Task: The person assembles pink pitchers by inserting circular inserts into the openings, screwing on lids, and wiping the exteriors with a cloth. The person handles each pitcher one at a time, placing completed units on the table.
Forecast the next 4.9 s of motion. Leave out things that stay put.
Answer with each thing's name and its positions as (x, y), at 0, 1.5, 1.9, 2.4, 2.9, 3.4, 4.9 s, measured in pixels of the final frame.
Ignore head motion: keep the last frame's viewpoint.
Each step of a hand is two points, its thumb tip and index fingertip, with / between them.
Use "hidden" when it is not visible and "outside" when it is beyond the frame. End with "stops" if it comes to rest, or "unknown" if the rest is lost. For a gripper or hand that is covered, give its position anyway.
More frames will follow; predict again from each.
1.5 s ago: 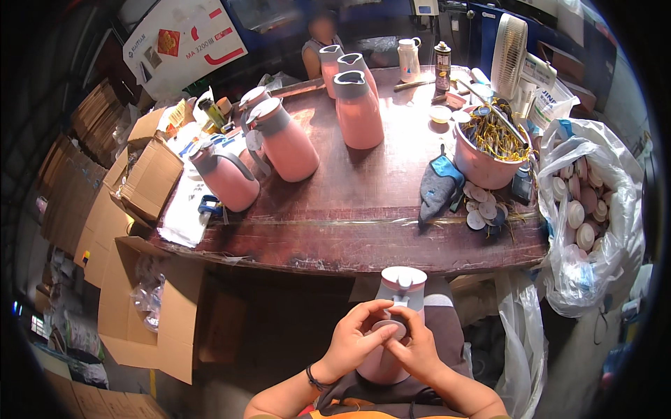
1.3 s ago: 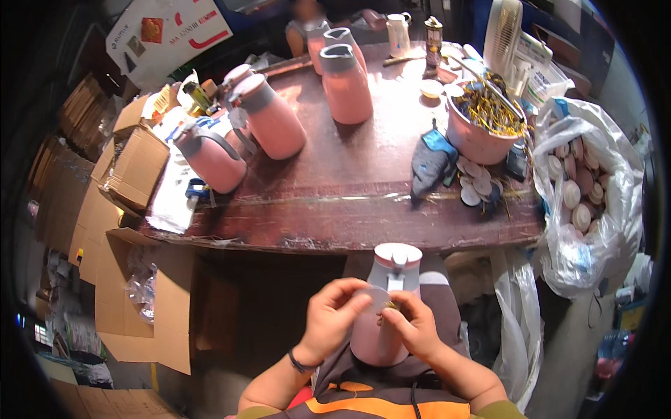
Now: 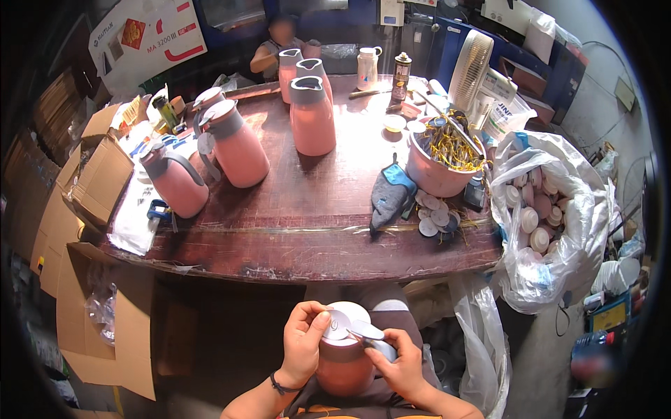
pink pitcher with grey handle: (344, 356) (355, 303) (358, 298) (354, 292) (348, 298) (339, 319) (314, 299)
round blue and white tag: (335, 325) hidden hidden hidden hidden (360, 310) (261, 258)
left hand: (326, 314)/(326, 309) (373, 362)/(375, 353) (376, 353)/(375, 343) (371, 326)/(362, 310) (355, 332)/(355, 317) (339, 337)/(342, 328) (257, 287)/(271, 280)
right hand: (367, 350)/(377, 335) (368, 343)/(370, 319) (385, 337)/(387, 312) (399, 324)/(395, 303) (375, 330)/(373, 307) (358, 319)/(361, 305) (347, 370)/(347, 342)

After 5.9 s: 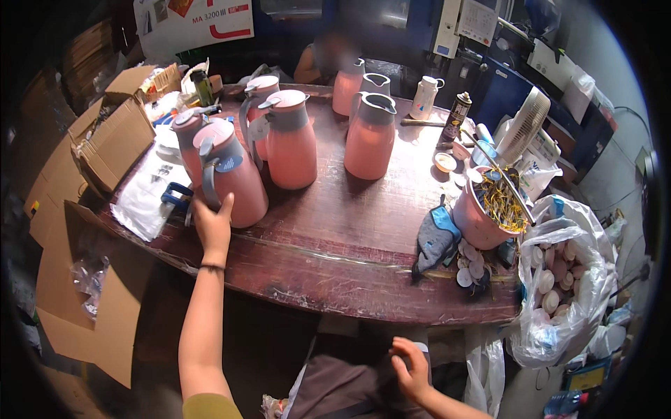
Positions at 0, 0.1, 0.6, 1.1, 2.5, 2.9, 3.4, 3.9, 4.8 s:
pink pitcher with grey handle: (370, 139) (370, 139) (371, 141) (412, 280) (365, 377) (367, 377) (365, 366) (376, 364) (349, 363)
round grey pitcher base: hidden hidden hidden hidden hidden hidden (461, 369) (445, 369) (432, 374)
left hand: (227, 199)/(213, 192) (236, 230)/(221, 217) (268, 262)/(267, 260) (264, 260)/(263, 256) (360, 363)/(353, 353) (364, 359)/(355, 350) (335, 344)/(342, 336) (323, 347)/(340, 348) (299, 343)/(312, 333)
right hand: (394, 360)/(396, 346) (392, 330)/(390, 317) (377, 124)/(382, 96) (476, 260)/(465, 257) (421, 376)/(430, 383) (410, 369)/(422, 369) (456, 388)/(463, 380) (438, 407)/(441, 390) (420, 376)/(416, 359)

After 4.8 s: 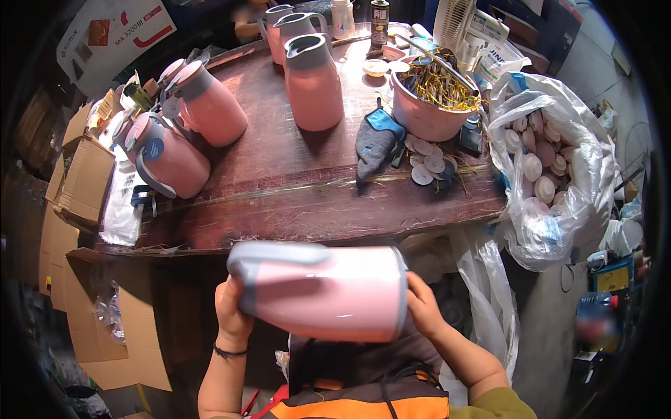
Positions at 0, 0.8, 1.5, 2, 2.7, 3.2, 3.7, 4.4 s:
pink pitcher with grey handle: (320, 295) (291, 332) (315, 335) (317, 337) (326, 338) (332, 336) stops
round grey pitcher base: (401, 292) (350, 369) (365, 373) (359, 379) (365, 379) (371, 377) (369, 379) (367, 382)
grey and blue cloth: (379, 140) (379, 140) (342, 307) (378, 320) (360, 321) (362, 320) (372, 349) (368, 149)
left hand: (235, 281)/(257, 270) (242, 287)/(251, 291) (278, 276)/(284, 294) (294, 279)/(297, 290) (300, 285)/(302, 295) (312, 284)/(303, 299) (316, 293)/(310, 302) (319, 286)/(314, 293)
right hand: (393, 297)/(387, 277) (380, 170)/(374, 159) (357, 308)/(361, 299) (389, 313)/(380, 297) (364, 322)/(361, 300) (367, 317)/(365, 304) (373, 340)/(369, 310) (405, 150)/(421, 131)

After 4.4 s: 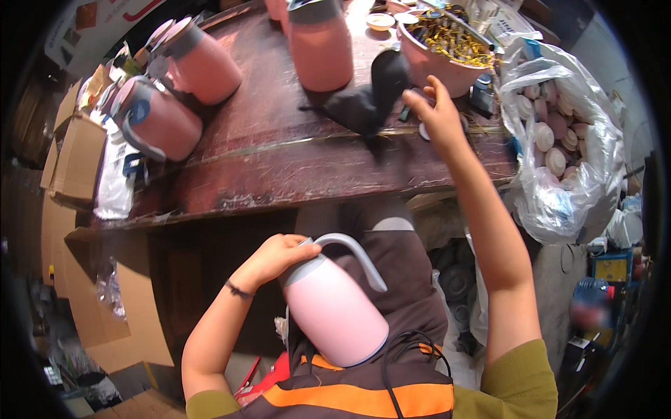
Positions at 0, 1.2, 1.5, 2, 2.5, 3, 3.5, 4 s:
pink pitcher with grey handle: (332, 308) (326, 268) (341, 262) (324, 260) (324, 261) (327, 276) (331, 263) (330, 279)
grey and blue cloth: (367, 102) (348, 98) stops
pink lid with grey lever: hidden (538, 154) (423, 215) (368, 247) (387, 249) (378, 269) (390, 247) (378, 277)
left hand: (317, 250)/(312, 257) (309, 289)/(320, 256) (330, 297)/(342, 252) (326, 290)/(324, 270) (365, 282)/(351, 275) (333, 257)/(340, 244) (346, 264)/(344, 251) (336, 251)/(335, 235)
right hand: (408, 101)/(425, 83) (528, 164)/(546, 145) (417, 252)/(445, 187) (375, 298)/(382, 229) (379, 270)/(361, 230) (371, 293)/(363, 263) (380, 269)/(380, 234) (362, 302)/(357, 274)

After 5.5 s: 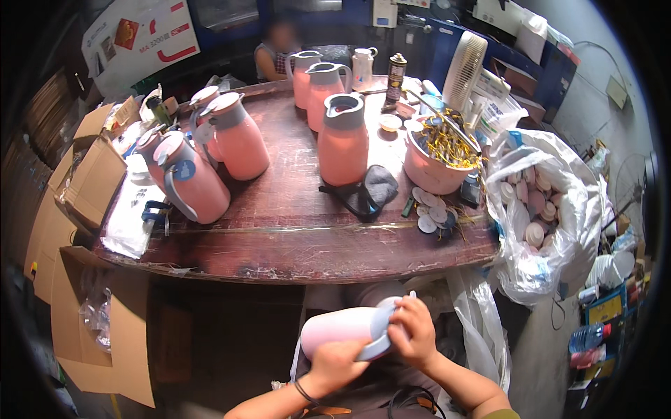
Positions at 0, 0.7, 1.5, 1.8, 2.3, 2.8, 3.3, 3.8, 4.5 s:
pink pitcher with grey handle: (346, 333) (342, 329) (350, 344) (359, 340) (362, 369) (253, 318) (188, 219) (194, 219) (347, 218)
pink lid with grey lever: (404, 319) (399, 304) (413, 322) (407, 314) (398, 337) (259, 226) (170, 181) (176, 187) (301, 197)
left hand: (365, 353)/(369, 342) (378, 344)/(373, 336) (390, 354)/(386, 338) (367, 332)/(362, 320) (372, 358)/(361, 344) (208, 298)/(239, 290) (206, 234)/(201, 214) (191, 240)/(200, 236) (317, 275)/(319, 267)
right hand: (390, 334)/(393, 321) (388, 305)/(391, 294) (405, 330)/(412, 297) (411, 334)/(411, 296) (389, 352)/(376, 323) (413, 289)/(401, 285) (388, 286)/(383, 277) (361, 222)/(362, 213) (430, 223)/(445, 207)

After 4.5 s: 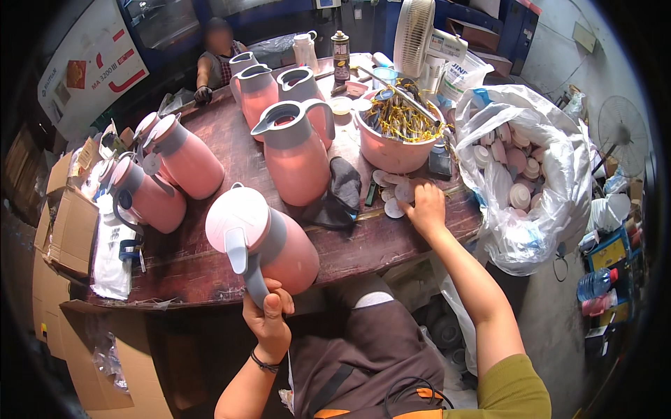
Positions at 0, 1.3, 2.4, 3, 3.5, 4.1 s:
pink pitcher with grey handle: (268, 245) (251, 268) (237, 278) stops
pink lid with grey lever: (237, 219) (246, 221) (245, 236) stops
round blue and white tag: (406, 193) (327, 266) (330, 280) (320, 270) (311, 268) (289, 286)
left hand: (270, 298)/(276, 285) (295, 289)/(297, 274) (268, 289)/(276, 282) (290, 322)/(294, 316) (283, 304)/(283, 292) (289, 302)/(287, 290)
right hand: (403, 205)/(416, 184) (328, 254)/(312, 238) (339, 262)/(328, 260) (334, 261)/(328, 255) (324, 268)/(320, 266) (314, 278)/(310, 273)

